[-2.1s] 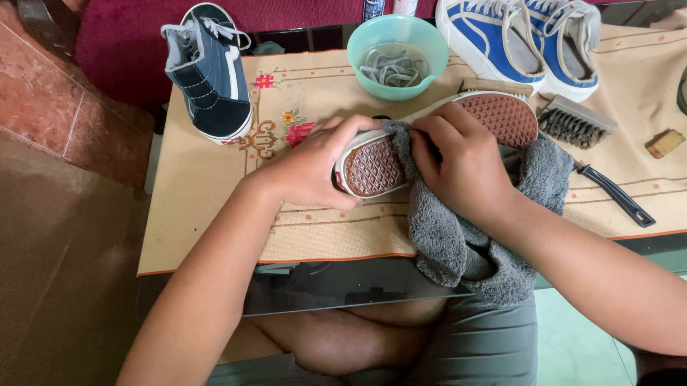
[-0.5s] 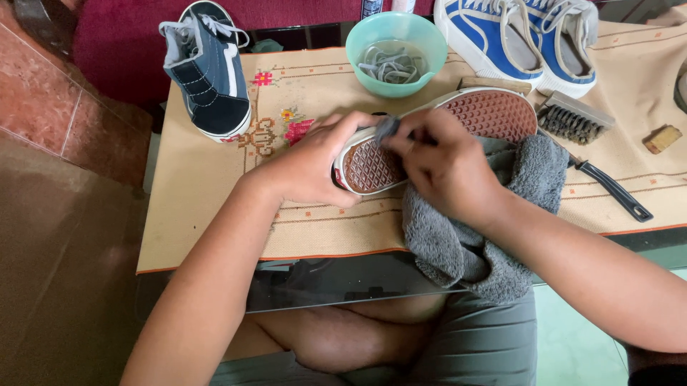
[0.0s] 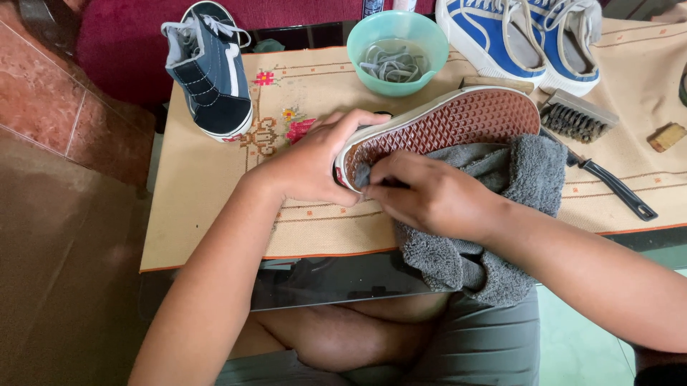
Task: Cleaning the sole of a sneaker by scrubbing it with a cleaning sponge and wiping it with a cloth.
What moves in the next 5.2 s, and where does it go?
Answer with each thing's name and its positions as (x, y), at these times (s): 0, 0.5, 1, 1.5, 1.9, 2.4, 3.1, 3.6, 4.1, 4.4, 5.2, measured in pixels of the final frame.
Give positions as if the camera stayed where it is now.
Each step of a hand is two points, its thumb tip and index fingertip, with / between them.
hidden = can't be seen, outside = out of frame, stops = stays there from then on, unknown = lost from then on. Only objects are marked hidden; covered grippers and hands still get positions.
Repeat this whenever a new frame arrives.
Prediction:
right hand: (378, 186)/(376, 191) (382, 173)/(383, 177) (395, 149)/(392, 145) (393, 152)/(390, 148) (403, 141)/(397, 136) (396, 143)/(391, 139) (388, 151)/(382, 143) (384, 149)/(382, 146) (376, 150)/(375, 146) (376, 154)/(375, 152) (370, 158)/(373, 157)

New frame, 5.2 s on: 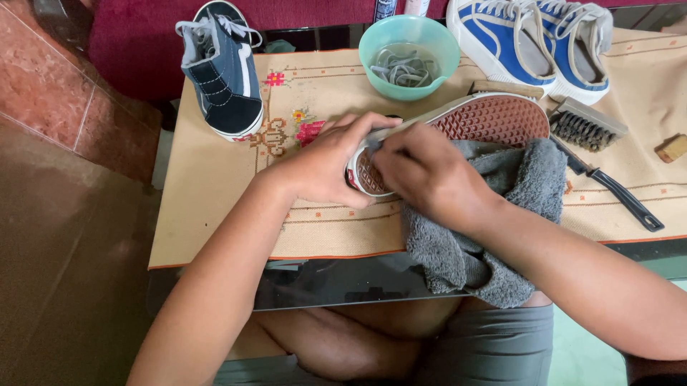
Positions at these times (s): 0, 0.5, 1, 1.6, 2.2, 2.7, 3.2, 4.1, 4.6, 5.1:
right hand: (379, 163)/(382, 162) (379, 166)/(378, 160) (375, 170)/(373, 166) (383, 158)/(381, 152) (386, 167)/(393, 161) (402, 179)/(406, 178) (398, 195)/(403, 195) (419, 195)/(405, 185) (404, 201)/(394, 195) (432, 149)/(427, 140)

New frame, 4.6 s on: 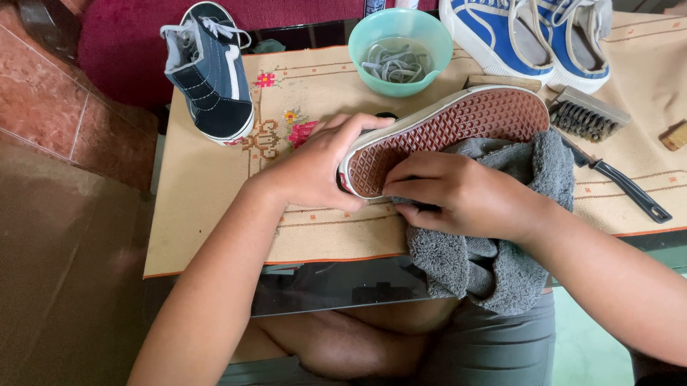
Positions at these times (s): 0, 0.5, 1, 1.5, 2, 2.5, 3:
right hand: (399, 200)/(388, 195) (426, 146)/(421, 137) (387, 200)/(393, 206) (385, 196)/(391, 201) (372, 207)/(365, 207) (406, 149)/(405, 149) (404, 137)/(407, 136)

